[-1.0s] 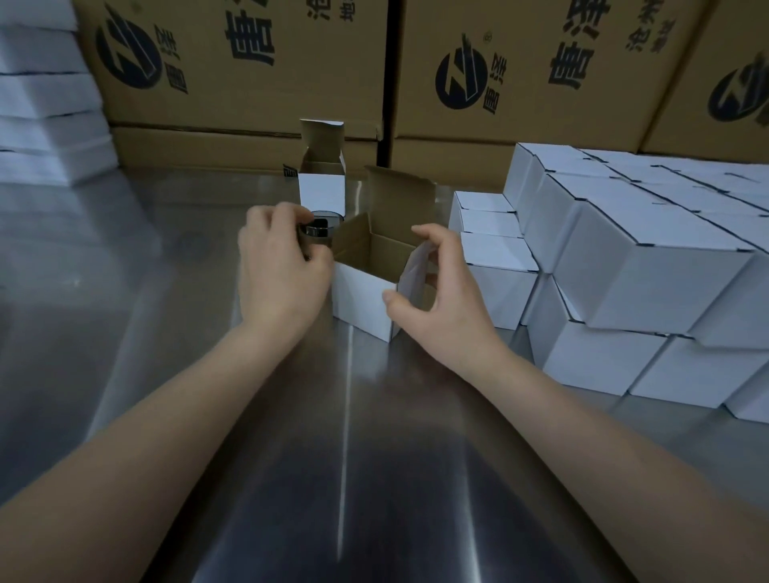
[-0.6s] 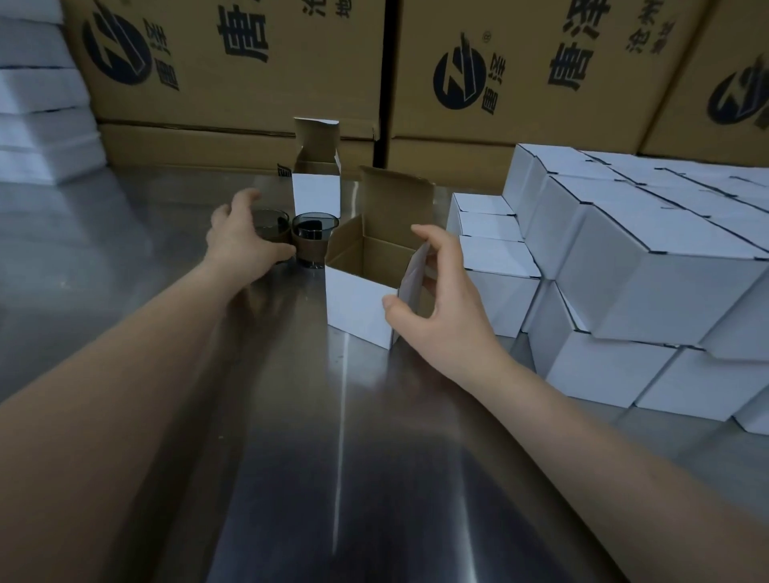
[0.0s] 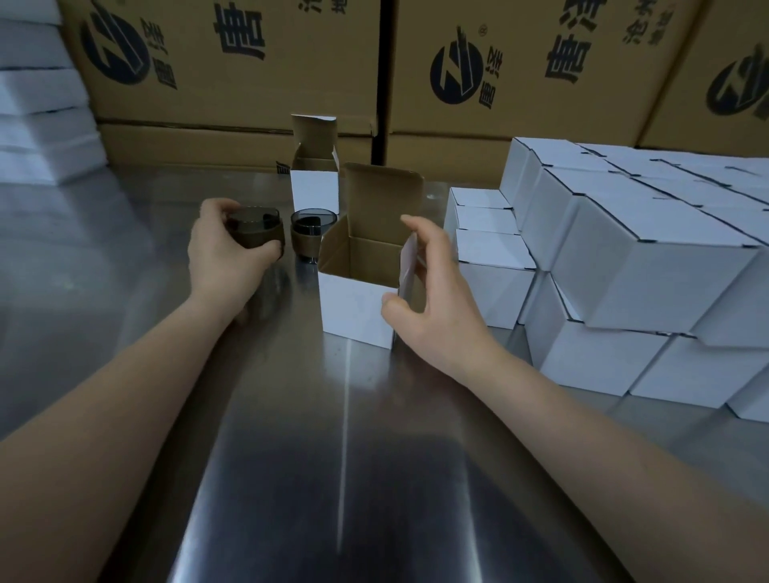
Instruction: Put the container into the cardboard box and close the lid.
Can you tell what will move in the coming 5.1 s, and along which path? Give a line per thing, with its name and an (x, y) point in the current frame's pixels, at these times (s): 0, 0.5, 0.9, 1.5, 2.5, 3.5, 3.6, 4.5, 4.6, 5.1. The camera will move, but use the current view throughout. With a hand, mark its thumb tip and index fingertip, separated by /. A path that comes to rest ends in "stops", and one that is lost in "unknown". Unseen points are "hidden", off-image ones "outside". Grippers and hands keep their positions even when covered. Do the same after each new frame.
dark glass cup with brown sleeve: (255, 232) (291, 187) (372, 225) (370, 208) (380, 255) hidden hidden hidden hidden hidden
small white cardboard box: (365, 288) (365, 289) (365, 289) (366, 291) (391, 315) stops
left hand: (275, 242)/(237, 202) (310, 205)/(239, 138) (397, 245)/(347, 157) (374, 312)/(350, 212) (398, 320)/(346, 232) (398, 327)/(361, 231) (398, 326)/(364, 233) (375, 285)/(359, 235) (373, 288)/(351, 212) (358, 275)/(399, 265)
right hand: (378, 294)/(396, 218) (421, 218)/(433, 176) (364, 192)/(383, 150) (375, 188)/(392, 152) (353, 264)/(381, 220) (362, 290)/(375, 254) (358, 293)/(379, 258) (417, 273)/(448, 208) (423, 275)/(424, 229) (430, 290)/(410, 263)

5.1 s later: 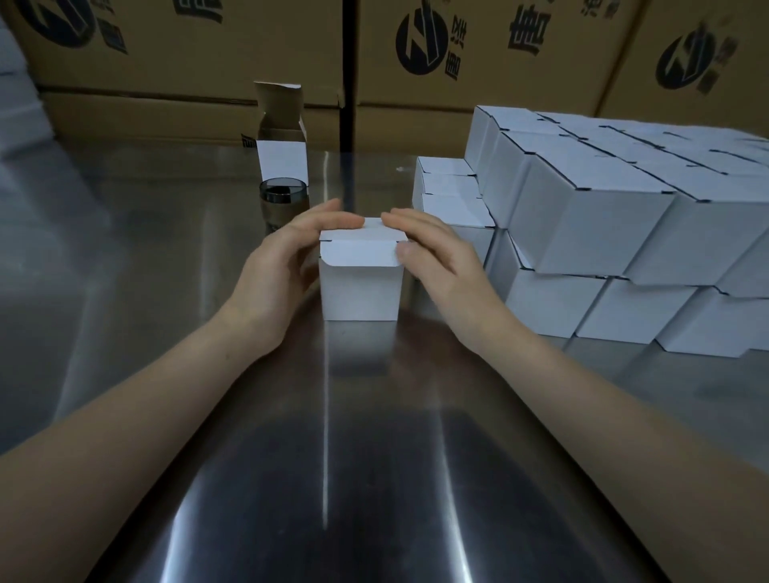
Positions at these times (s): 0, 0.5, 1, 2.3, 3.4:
small white cardboard box: (362, 270) (363, 272) (363, 272) (363, 269) (472, 276)
left hand: (327, 234)/(366, 223) (347, 247)/(357, 223) (355, 250)/(366, 231) (360, 249)/(330, 208) (456, 256)/(464, 245)
right hand: (396, 246)/(377, 223) (394, 238)/(381, 214) (394, 244)/(379, 229) (392, 247)/(404, 221) (515, 272)/(523, 276)

